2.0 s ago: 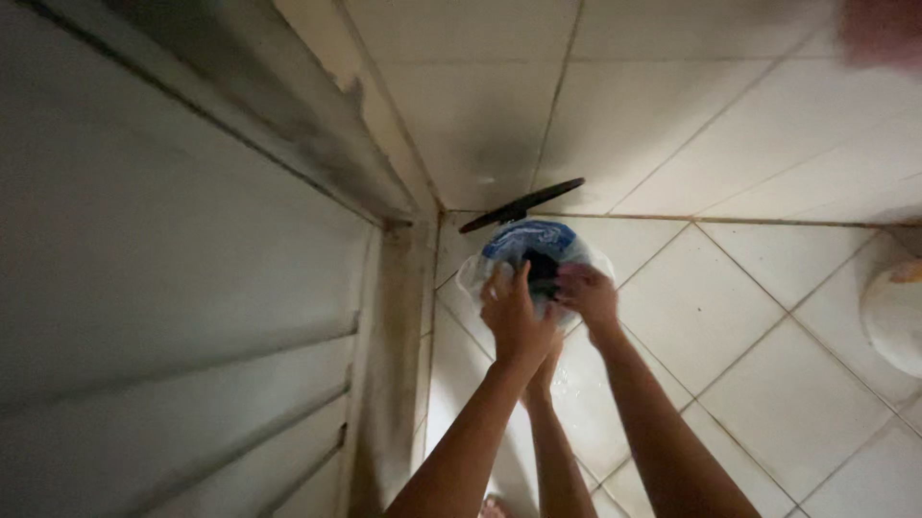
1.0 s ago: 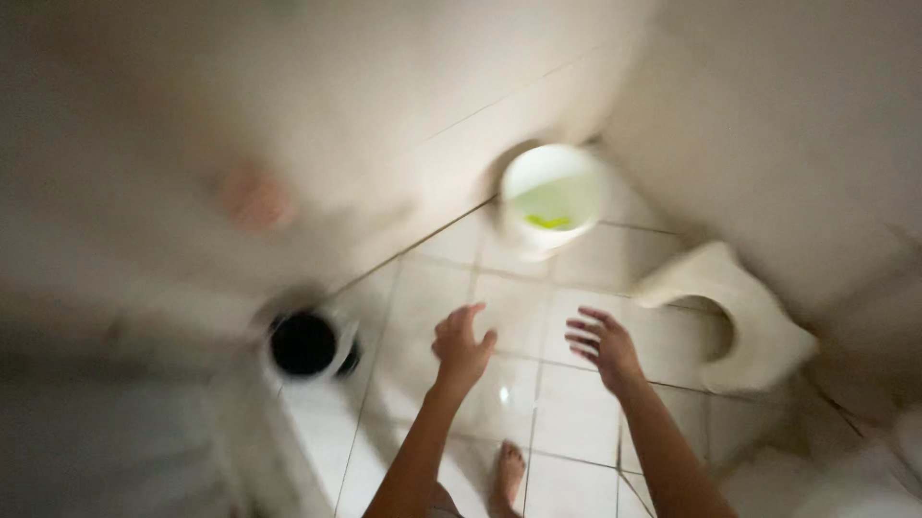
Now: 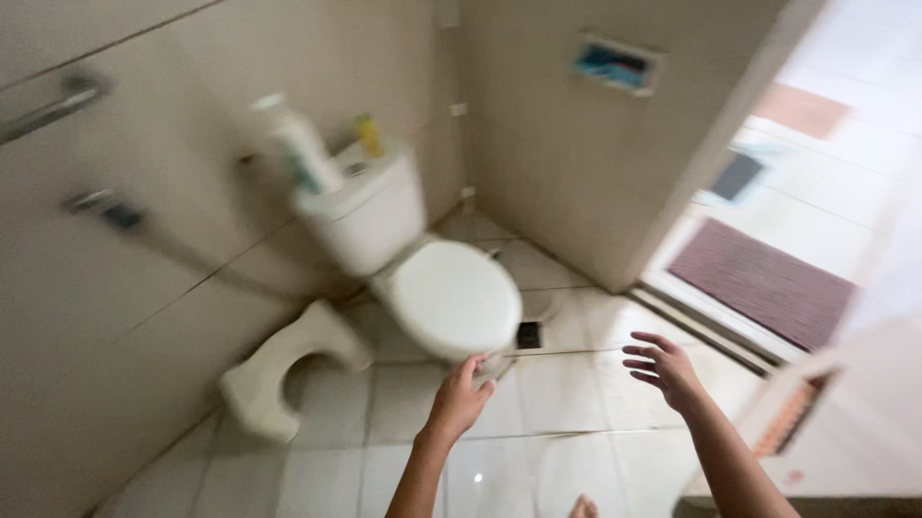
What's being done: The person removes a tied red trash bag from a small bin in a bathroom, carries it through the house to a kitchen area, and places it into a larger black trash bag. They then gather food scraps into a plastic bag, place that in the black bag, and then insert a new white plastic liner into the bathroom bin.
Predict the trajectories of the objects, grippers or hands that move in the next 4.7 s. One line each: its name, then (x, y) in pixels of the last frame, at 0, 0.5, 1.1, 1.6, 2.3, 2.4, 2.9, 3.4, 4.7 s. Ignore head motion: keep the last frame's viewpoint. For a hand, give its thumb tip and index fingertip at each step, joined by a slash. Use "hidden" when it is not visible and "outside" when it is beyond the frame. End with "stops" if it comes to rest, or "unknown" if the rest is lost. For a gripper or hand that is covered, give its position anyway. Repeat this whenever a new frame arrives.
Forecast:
left hand: (494, 380)/(486, 355) (652, 296)/(647, 277) (756, 214)/(760, 203) (802, 137)/(797, 129) (889, 17)/(884, 13) outside outside outside outside
right hand: (647, 346)/(634, 334) (759, 298)/(749, 286) (857, 264)/(854, 255) (899, 191)/(890, 187) outside outside outside outside outside

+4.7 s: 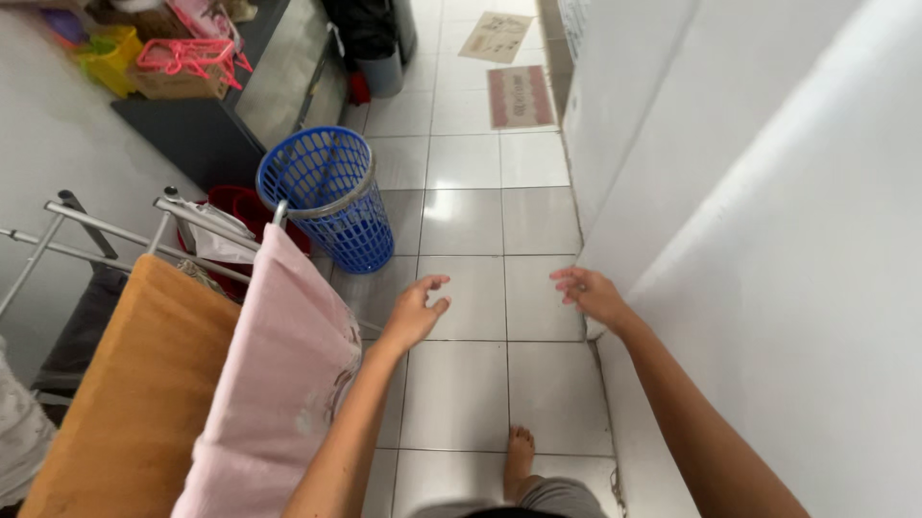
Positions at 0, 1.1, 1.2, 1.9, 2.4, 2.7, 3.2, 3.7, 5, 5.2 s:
left hand: (446, 296)/(444, 275) outside outside outside outside outside outside outside outside outside
right hand: (572, 291)/(553, 280) (533, 6)/(523, 2) outside outside outside outside outside outside outside outside

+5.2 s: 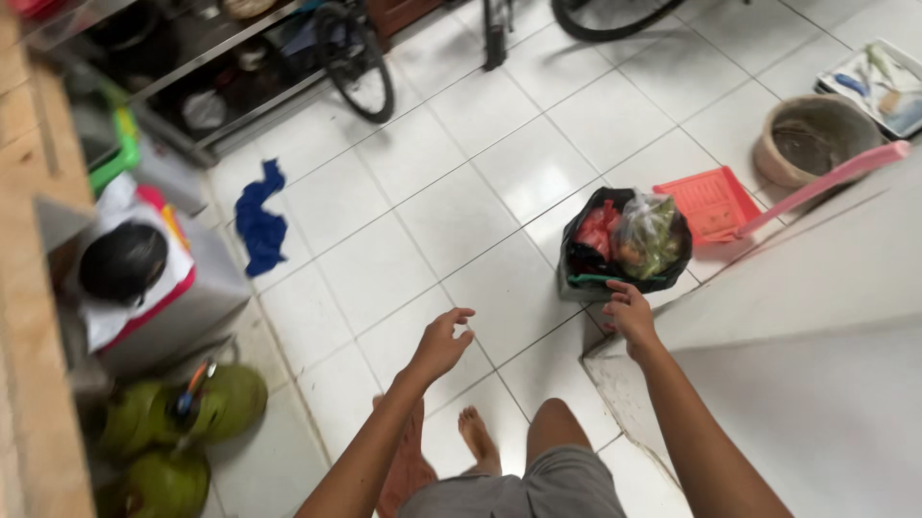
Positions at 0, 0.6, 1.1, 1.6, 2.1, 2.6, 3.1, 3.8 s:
black trash bag: (624, 248) (622, 247) (618, 271) (624, 267) (635, 259) (644, 234) (653, 221) (682, 198)
clear bag of food scraps: (648, 235) (648, 235) (647, 254) (644, 249) (668, 236) (690, 215) (668, 194) (715, 175)
left hand: (468, 338)/(469, 319) (588, 233)/(571, 213) (563, 268)/(551, 267) (559, 243)/(554, 255) (572, 227)/(563, 245) (576, 220)/(560, 233) (586, 204)/(573, 218) (616, 154)/(596, 172)
right hand: (609, 309)/(609, 287) (657, 279)/(685, 276) (690, 279)/(689, 282) (696, 289)/(690, 285) (723, 280)/(717, 275) (736, 251)/(730, 253) (745, 223)/(735, 227) (793, 217)/(782, 223)

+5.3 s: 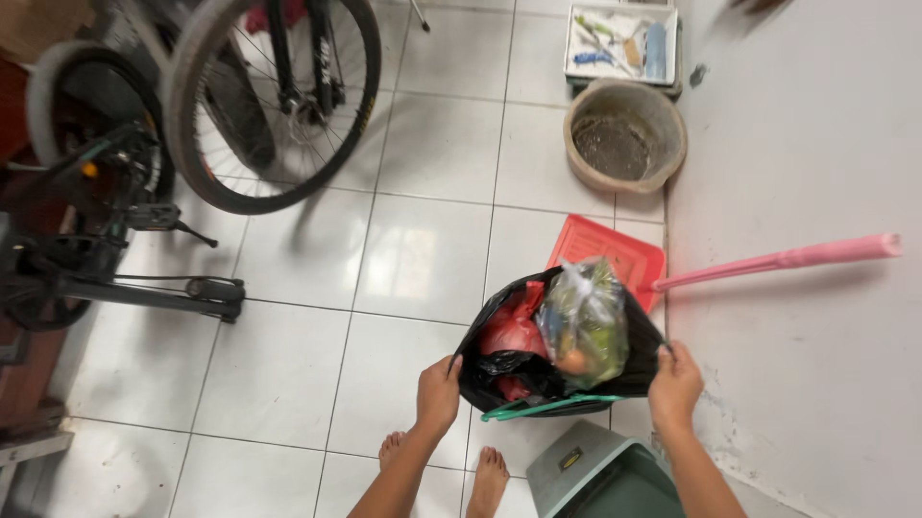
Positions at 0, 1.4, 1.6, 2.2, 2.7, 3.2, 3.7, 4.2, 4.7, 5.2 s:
black trash bag: (559, 345) (518, 364) (507, 359) (497, 384) (483, 370) (506, 365) (503, 385) (505, 392) (520, 391) (487, 380)
clear bag of food scraps: (585, 324) (576, 339) (563, 311) (495, 366) (480, 351) (504, 306) (475, 337) (474, 375) (492, 351) (464, 355)
left hand: (459, 358)/(457, 375) (439, 414)/(448, 416) (443, 432)/(450, 425) (456, 446)/(450, 465) (443, 430)/(436, 435) (482, 468)/(471, 473) (524, 513)/(510, 511) (517, 483)/(506, 483) (438, 343)/(444, 337) (419, 376)/(422, 373)
right hand: (664, 351)/(662, 351) (474, 414)/(468, 413) (560, 339)/(596, 330) (514, 406)/(512, 406) (516, 406)/(503, 377) (578, 422)/(592, 394) (572, 394)/(569, 380) (612, 400)/(601, 388) (619, 409)/(611, 388) (578, 385)/(571, 362)

